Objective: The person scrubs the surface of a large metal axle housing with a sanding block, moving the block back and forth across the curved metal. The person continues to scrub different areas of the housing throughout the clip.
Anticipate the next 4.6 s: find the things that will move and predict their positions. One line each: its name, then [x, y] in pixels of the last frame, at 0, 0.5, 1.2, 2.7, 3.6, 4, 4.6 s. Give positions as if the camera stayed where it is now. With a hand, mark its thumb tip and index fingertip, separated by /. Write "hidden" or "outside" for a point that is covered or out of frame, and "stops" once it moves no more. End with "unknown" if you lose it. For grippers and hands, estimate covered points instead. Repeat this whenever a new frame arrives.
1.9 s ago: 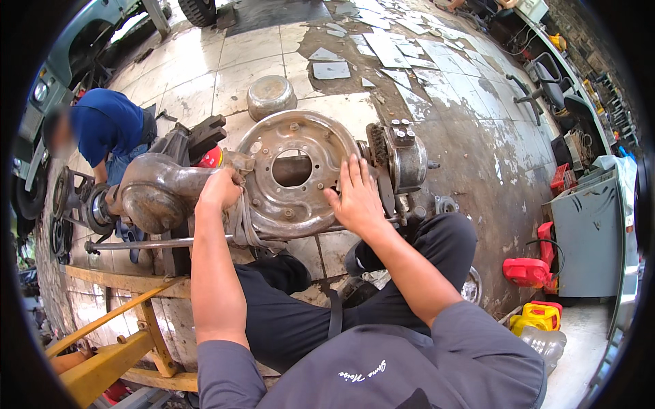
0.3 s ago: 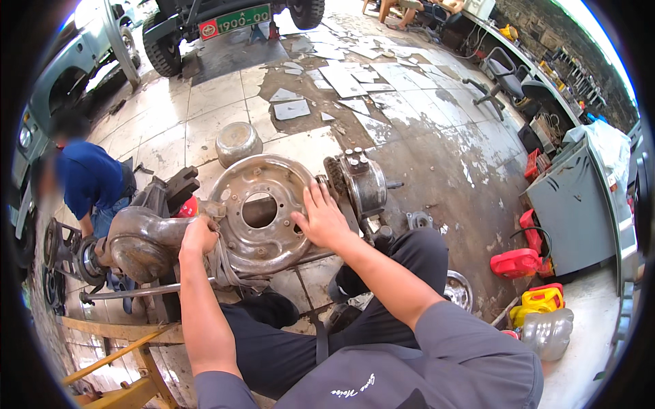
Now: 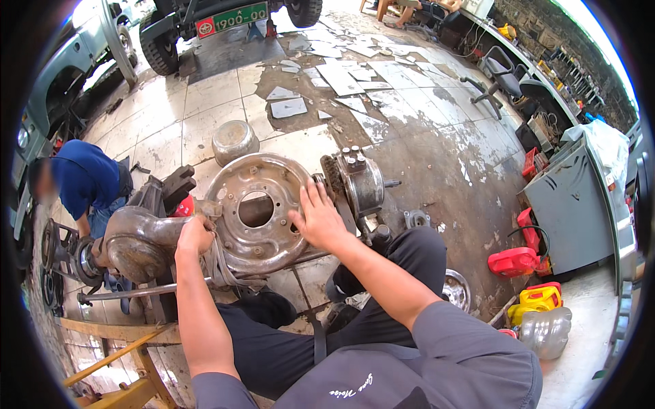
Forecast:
square gray-brown sanding pad: hidden hidden hidden [296, 250] [308, 243] hidden hidden
right hand: [290, 215]/[304, 186] [293, 231]/[307, 202] [287, 256]/[297, 224] [279, 287]/[269, 255] [288, 270]/[283, 244] [279, 295]/[268, 265] [276, 277]/[271, 246]

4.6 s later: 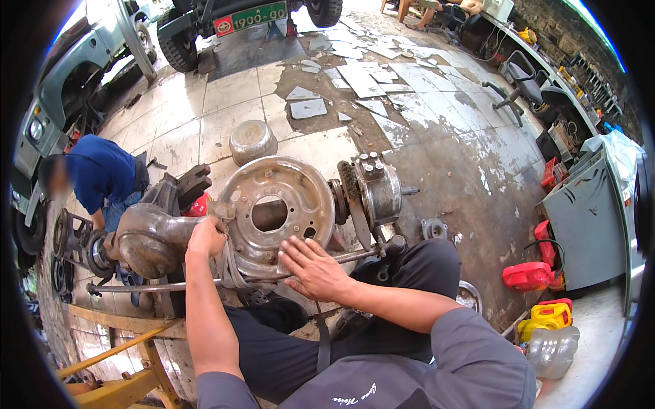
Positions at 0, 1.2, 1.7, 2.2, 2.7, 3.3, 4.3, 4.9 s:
square gray-brown sanding pad: hidden hidden [314, 246] [319, 234] [298, 235] [293, 237] [295, 236] [289, 236]
right hand: [286, 282]/[283, 250] [293, 287]/[288, 254] [303, 271]/[303, 239] [306, 261]/[307, 230] [288, 271]/[284, 239] [287, 274]/[286, 241] [273, 277]/[281, 240] [265, 275]/[274, 238]

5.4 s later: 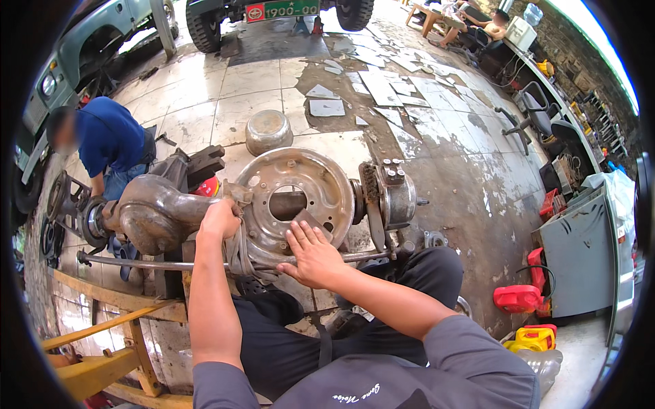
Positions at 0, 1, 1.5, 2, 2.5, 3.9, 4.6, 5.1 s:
square gray-brown sanding pad: [306, 230] [309, 229] [310, 228] [310, 227] [316, 239] hidden [315, 238] [312, 236]

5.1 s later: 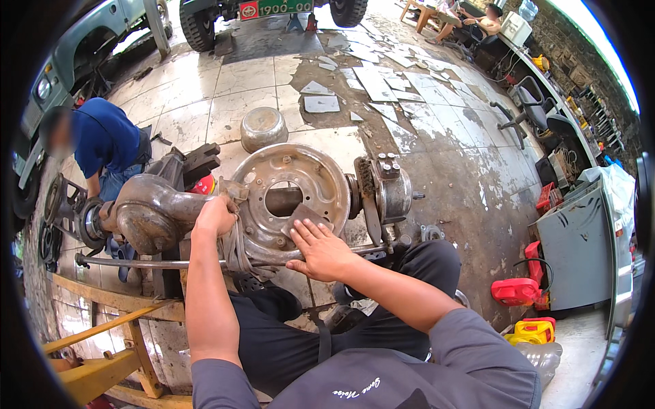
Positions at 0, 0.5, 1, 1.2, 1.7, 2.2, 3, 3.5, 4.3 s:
square gray-brown sanding pad: [308, 231] [305, 229] [302, 226] [300, 223] [298, 223] [299, 230] [300, 230] [300, 230] [295, 218]

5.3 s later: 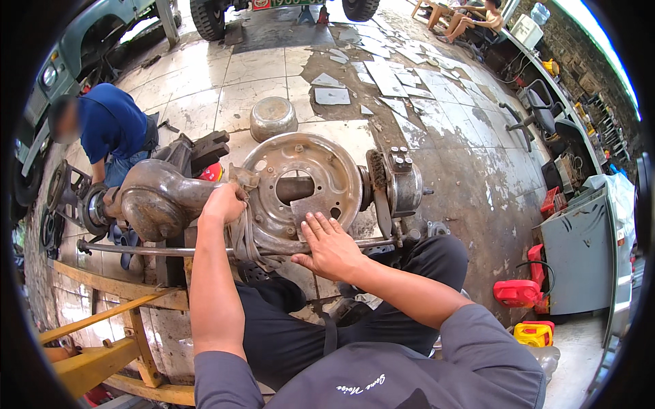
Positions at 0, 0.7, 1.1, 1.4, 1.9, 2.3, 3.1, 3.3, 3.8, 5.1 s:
square gray-brown sanding pad: [310, 216] [309, 210] [309, 202] [308, 202] [306, 199] [323, 218] [312, 223] [309, 216] hidden [312, 223]
right hand: [293, 257]/[307, 219] [291, 253]/[305, 216] [291, 248]/[304, 211] [291, 244]/[302, 208] [304, 221]/[300, 200] [330, 228]/[327, 213] [297, 254]/[305, 220] [294, 249]/[302, 214] unknown

